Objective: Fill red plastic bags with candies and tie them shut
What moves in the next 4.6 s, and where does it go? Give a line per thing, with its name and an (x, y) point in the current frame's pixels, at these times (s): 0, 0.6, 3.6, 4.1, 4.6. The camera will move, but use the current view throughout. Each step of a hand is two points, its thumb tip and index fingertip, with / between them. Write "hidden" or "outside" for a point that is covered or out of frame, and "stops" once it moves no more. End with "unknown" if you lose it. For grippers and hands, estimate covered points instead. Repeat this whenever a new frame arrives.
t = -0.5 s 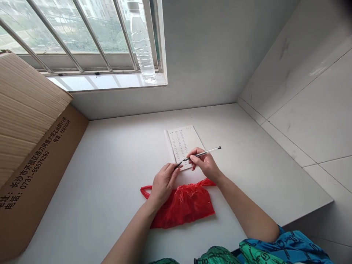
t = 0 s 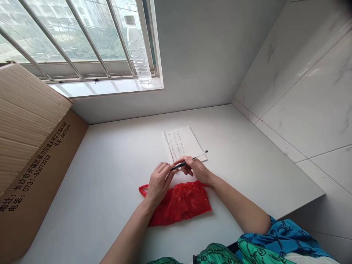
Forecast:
black and clear pen: (189, 161) (190, 151) (188, 152) (188, 152) hidden
tied red plastic bag: (180, 202) (180, 202) outside hidden hidden
left hand: (175, 171)/(179, 169) (186, 189)/(181, 186) unknown
right hand: (185, 157)/(174, 166) (197, 154)/(186, 147) unknown

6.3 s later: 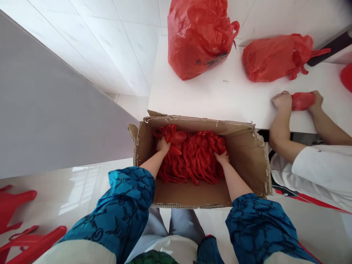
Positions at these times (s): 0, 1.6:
right hand: (215, 154)/(222, 153) (192, 165)/(199, 163)

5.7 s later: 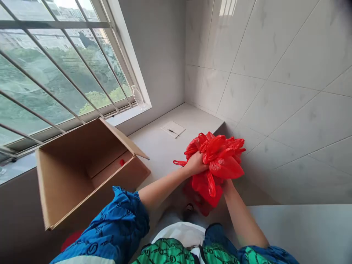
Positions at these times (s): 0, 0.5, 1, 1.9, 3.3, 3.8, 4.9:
bunch of tied red bags: (215, 161) (183, 105) (170, 108) stops
left hand: (210, 164)/(212, 157) (184, 113)/(184, 112) (170, 110)/(164, 109) (201, 228)/(201, 223) unknown

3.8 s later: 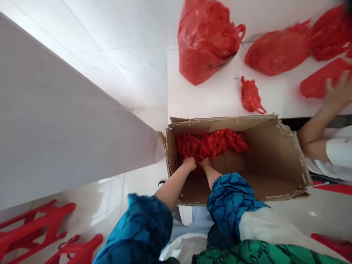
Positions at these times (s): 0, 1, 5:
bunch of tied red bags: (209, 144) (207, 143) outside
left hand: (198, 161)/(196, 160) (203, 146)/(186, 141) outside

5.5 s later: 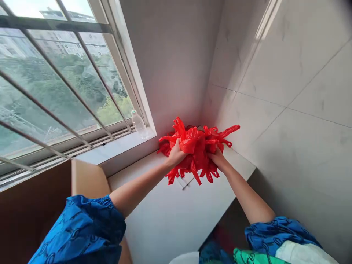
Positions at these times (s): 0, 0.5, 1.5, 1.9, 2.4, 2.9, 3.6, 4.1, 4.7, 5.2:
bunch of tied red bags: (196, 150) (188, 139) (193, 142) stops
small tied red plastic bag: hidden hidden (190, 145) (198, 160) (197, 195) (193, 196) (186, 199) (183, 200) (187, 205) (154, 242)
large printed cardboard box: (55, 209) (55, 209) (55, 209) (55, 209) outside (139, 257) stops

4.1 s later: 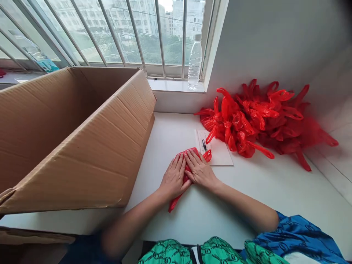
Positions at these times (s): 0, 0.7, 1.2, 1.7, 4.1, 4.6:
small tied red plastic bag: (186, 169) (186, 173) (120, 163) outside hidden hidden
left hand: (190, 179)/(187, 158) (194, 186)/(194, 181) unknown
right hand: (185, 171)/(184, 155) (210, 168)/(202, 167) (150, 200)/(137, 182) (32, 254)/(43, 183) (238, 112)/(239, 110) (252, 113)/(243, 109)

